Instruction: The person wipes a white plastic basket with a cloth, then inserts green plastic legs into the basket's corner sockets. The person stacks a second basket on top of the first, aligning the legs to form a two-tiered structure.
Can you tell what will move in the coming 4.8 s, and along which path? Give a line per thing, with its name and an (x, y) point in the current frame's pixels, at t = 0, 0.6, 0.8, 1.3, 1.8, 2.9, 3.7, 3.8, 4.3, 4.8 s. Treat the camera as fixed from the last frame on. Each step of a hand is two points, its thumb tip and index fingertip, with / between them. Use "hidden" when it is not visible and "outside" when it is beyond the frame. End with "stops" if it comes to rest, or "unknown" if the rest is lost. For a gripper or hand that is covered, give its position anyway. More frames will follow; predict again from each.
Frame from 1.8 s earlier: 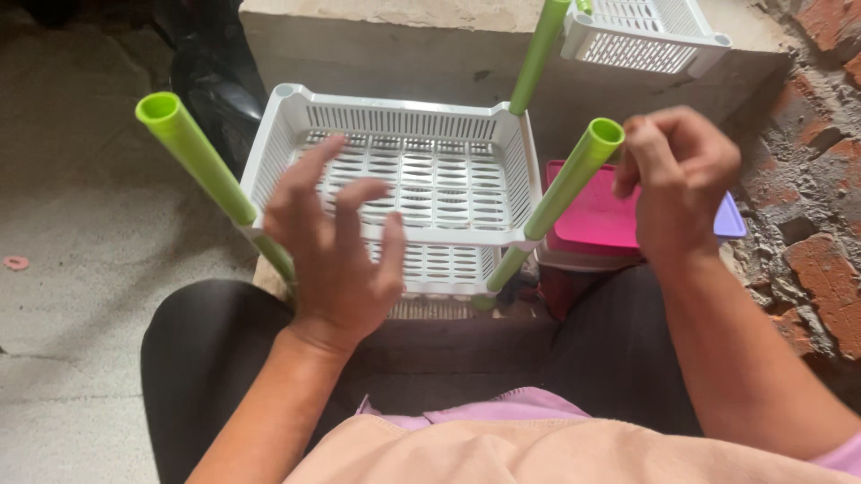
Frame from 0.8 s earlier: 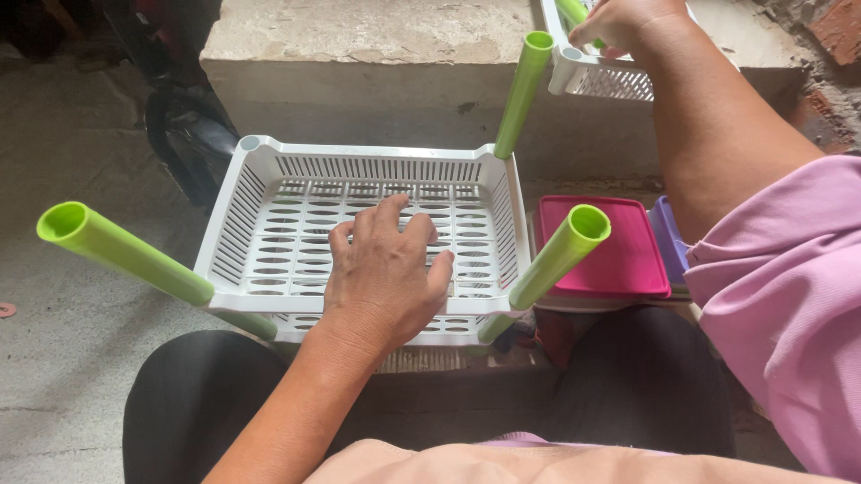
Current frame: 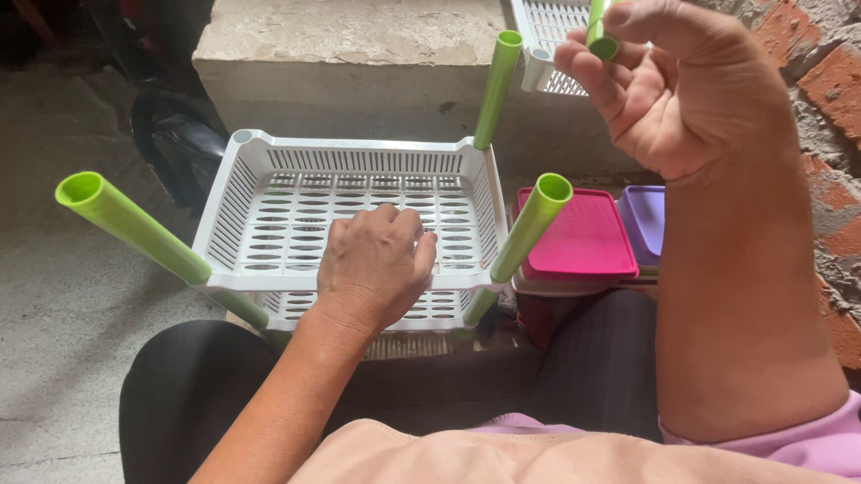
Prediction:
green plastic leg: (600, 27) (426, 57) (363, 68) (298, 76) (256, 75) (201, 77) stops
white plastic basket: (554, 40) (554, 40) (554, 40) (554, 40) (554, 40) (554, 40) (612, 42) (629, 35) (494, 24) (374, 67)
left hand: (430, 239)/(411, 243) (453, 288)/(418, 278) (449, 289)/(428, 287) (427, 288)/(433, 291) (428, 290)/(433, 293) (475, 281)/(426, 285) (448, 254)/(425, 272) (447, 252)/(424, 272) (453, 230)/(429, 194) (264, 163)/(324, 134)
right hand: (623, 14)/(621, 11) (429, 37)/(424, 56) (345, 68)/(350, 60) (273, 93)/(299, 61) (256, 118)/(263, 62) (574, 25)/(566, 47) (639, 52)/(600, 69) (663, 43)/(611, 62) outside/(594, 0) (601, 29)/(543, 49)

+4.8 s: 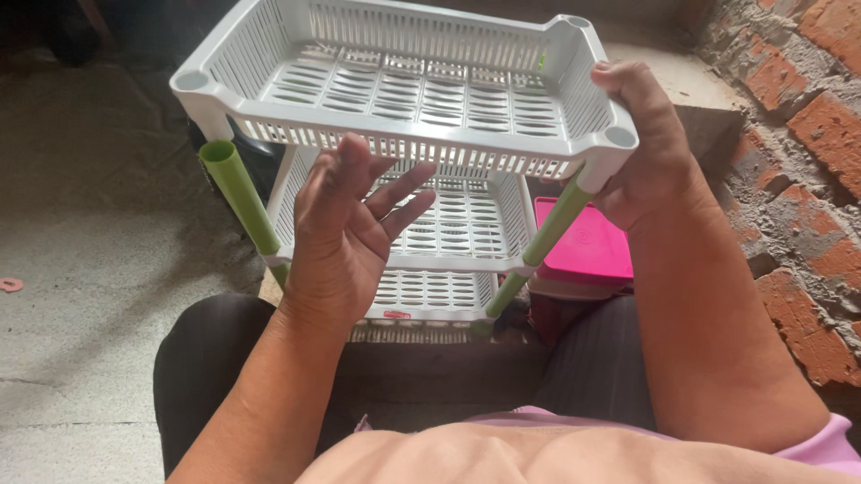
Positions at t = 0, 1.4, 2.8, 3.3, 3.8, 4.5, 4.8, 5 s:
white plastic basket: (414, 87) (436, 127) (432, 135) (428, 126) (406, 109) (399, 109) (413, 83) (406, 128)
left hand: (345, 149)/(374, 138) (341, 132)/(386, 136) (232, 88)/(298, 116) (248, 263)/(257, 214) (304, 282)/(306, 258) (269, 305)/(255, 298) (132, 43)/(205, 107) outside/(286, 78)
right hand: (609, 68)/(558, 81) (624, 96)/(567, 98) (614, 103)/(568, 109) (612, 101)/(556, 103) (606, 80)/(548, 84) (583, 49)/(536, 75) (580, 50)/(534, 77) (547, 115)/(523, 133)

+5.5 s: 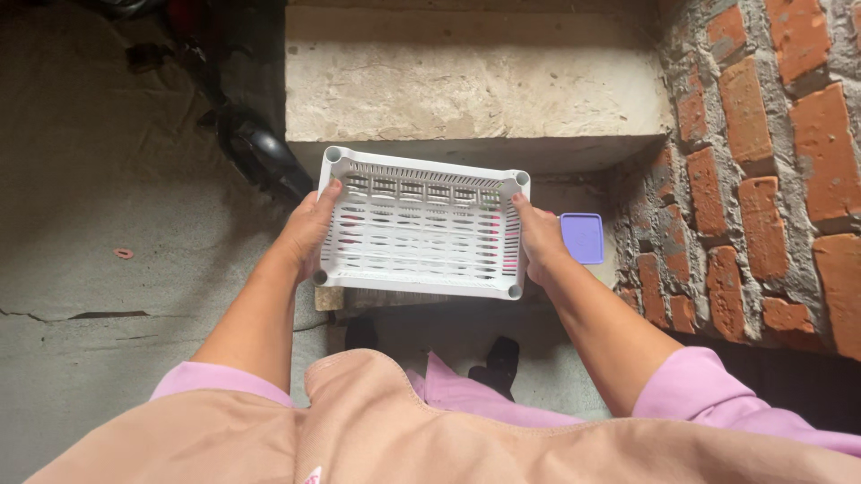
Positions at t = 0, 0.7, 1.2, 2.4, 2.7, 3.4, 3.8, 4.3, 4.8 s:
white plastic basket: (422, 225) (414, 237) (415, 232) (425, 233) (423, 227) (427, 228) (430, 230) (440, 234) (447, 235)
left hand: (339, 186)/(348, 197) (330, 182)/(344, 198) (324, 184)/(338, 191) (341, 166)/(348, 172) (343, 157)/(347, 161) (344, 158)/(353, 163) (326, 153)/(358, 168) (357, 159)/(363, 169) (360, 158)/(367, 171)
right hand: (515, 197)/(500, 211) (508, 198)/(497, 195) (501, 192)/(494, 190) (520, 184)/(506, 193) (521, 184)/(508, 191) (523, 181)/(512, 194) (438, 165)/(444, 147) (340, 166)/(366, 160) (344, 164)/(366, 155)

